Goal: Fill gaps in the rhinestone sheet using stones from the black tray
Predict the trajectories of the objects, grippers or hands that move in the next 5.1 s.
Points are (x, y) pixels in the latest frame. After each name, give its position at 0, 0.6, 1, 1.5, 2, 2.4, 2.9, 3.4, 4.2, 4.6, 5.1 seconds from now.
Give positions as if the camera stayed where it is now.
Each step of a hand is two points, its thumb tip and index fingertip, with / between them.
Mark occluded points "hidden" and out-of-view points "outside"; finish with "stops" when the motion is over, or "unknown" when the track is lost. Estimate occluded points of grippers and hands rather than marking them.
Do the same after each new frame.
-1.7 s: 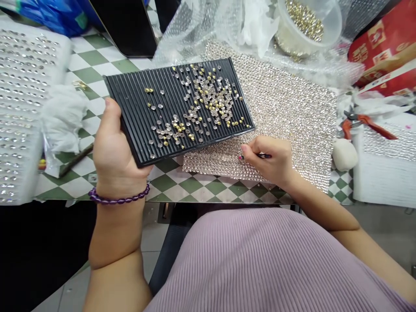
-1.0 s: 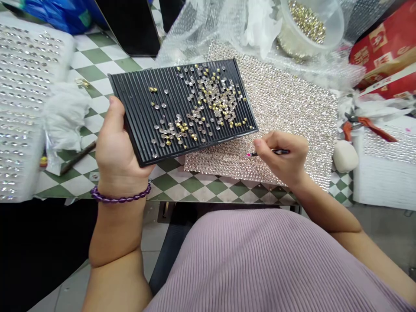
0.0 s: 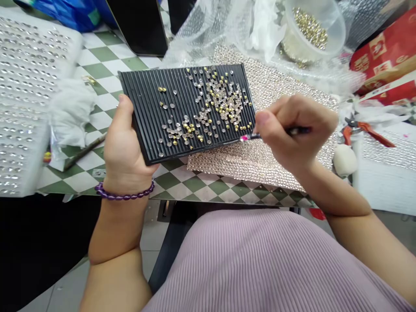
pink-tipped rhinestone picker pen: (276, 134) (256, 155) (284, 141) (262, 110) (263, 158) (258, 154) (257, 156) (257, 156) (248, 114) (260, 152) (262, 151)
right hand: (255, 118)/(280, 139) (243, 149)/(258, 161) (271, 124)/(288, 146) (249, 90)/(273, 111) (251, 149)/(266, 162) (245, 149)/(257, 160) (246, 151)/(260, 162) (242, 150)/(256, 161) (234, 98)/(258, 117) (247, 141)/(267, 156) (248, 143)/(265, 156)

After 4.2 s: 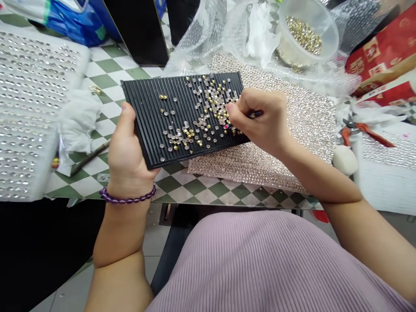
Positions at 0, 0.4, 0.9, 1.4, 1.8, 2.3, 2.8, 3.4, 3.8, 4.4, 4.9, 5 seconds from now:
pink-tipped rhinestone picker pen: (245, 119) (257, 155) (260, 154) (259, 114) (262, 117) (257, 121) (250, 157) (247, 160) (247, 160) (257, 115) (252, 147) (247, 151)
right hand: (231, 104)/(255, 121) (245, 144)/(265, 158) (246, 146)/(263, 159) (242, 99)/(266, 119) (245, 102)/(268, 121) (241, 105)/(264, 122) (236, 152)/(252, 163) (233, 157)/(249, 166) (232, 158)/(247, 166) (241, 100)/(263, 119) (234, 138)/(257, 151) (231, 145)/(253, 157)

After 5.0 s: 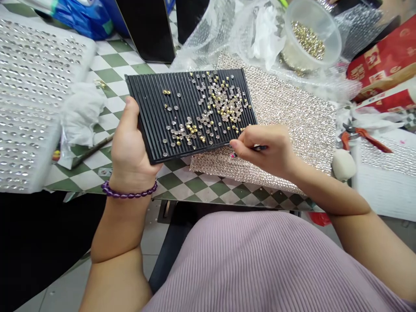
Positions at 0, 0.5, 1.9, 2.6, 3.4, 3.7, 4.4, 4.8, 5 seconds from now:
black ridged rhinestone tray: (193, 114) (192, 114) (190, 108) stops
pink-tipped rhinestone picker pen: (251, 150) (245, 156) (251, 103) (241, 154) (242, 152) (246, 151) (255, 101) (247, 151) (240, 156)
right hand: (235, 143)/(256, 156) (231, 152)/(246, 162) (235, 88)/(256, 107) (229, 151)/(245, 159) (226, 150)/(242, 158) (229, 149)/(245, 157) (239, 83)/(262, 103) (232, 145)/(250, 155) (227, 154)/(242, 161)

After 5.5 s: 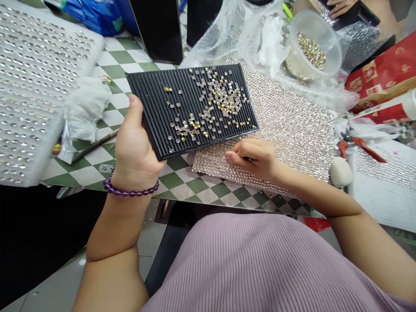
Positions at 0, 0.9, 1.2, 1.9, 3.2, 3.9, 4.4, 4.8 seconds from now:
black ridged rhinestone tray: (195, 109) (196, 109) (196, 110) (195, 108) (196, 110) (194, 109) (181, 97) (178, 97)
pink-tipped rhinestone picker pen: (242, 159) (259, 107) (257, 110) (242, 151) (254, 120) (243, 150) (210, 147) (206, 146)
left hand: (131, 93)/(164, 89) (131, 94)/(164, 90) (132, 94)/(166, 90) (132, 95)/(166, 89) (132, 94)/(166, 89) (132, 95)/(167, 90) (120, 98)/(152, 83) (117, 98)/(149, 81)
right hand: (230, 156)/(244, 164) (241, 91)/(264, 111) (240, 94)/(258, 115) (228, 147)/(242, 157) (241, 103)/(257, 123) (226, 137)/(246, 151) (195, 144)/(214, 152) (189, 143)/(210, 149)

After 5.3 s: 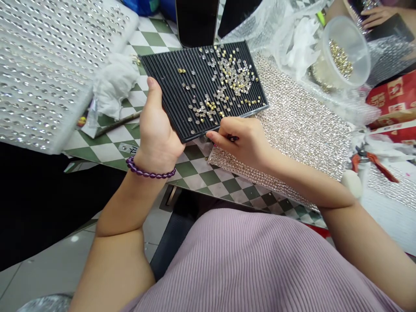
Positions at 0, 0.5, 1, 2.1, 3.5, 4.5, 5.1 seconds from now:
pink-tipped rhinestone picker pen: (226, 139) (263, 105) (249, 104) (243, 143) (240, 105) (240, 146) (239, 149)
left hand: (151, 77)/(184, 67) (153, 79)/(186, 72) (155, 77)/(190, 73) (154, 76)/(187, 72) (156, 79)/(190, 73) stops
right hand: (211, 134)/(228, 144) (249, 82)/(267, 108) (233, 86)/(253, 108) (229, 136)/(246, 147) (225, 86)/(247, 108) (225, 142)/(240, 150) (224, 144)/(238, 152)

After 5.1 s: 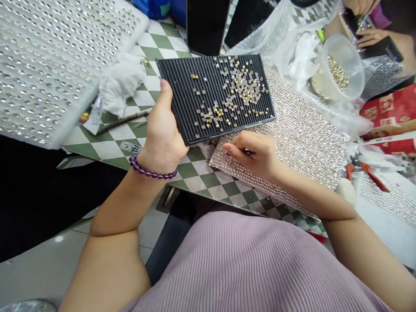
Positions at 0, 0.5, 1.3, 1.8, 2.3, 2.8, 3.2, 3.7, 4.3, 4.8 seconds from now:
pink-tipped rhinestone picker pen: (241, 153) (239, 151) (265, 136) (245, 148) (242, 146) (258, 135) (257, 112) (249, 149) (245, 152) (249, 150)
right hand: (227, 148)/(240, 156) (226, 148)/(240, 156) (252, 120)/(267, 139) (230, 142)/(246, 151) (227, 141)/(245, 151) (243, 123)/(257, 138) (248, 93)/(263, 115) (235, 142)/(252, 153) (233, 147)/(248, 158) (236, 143)/(250, 155)

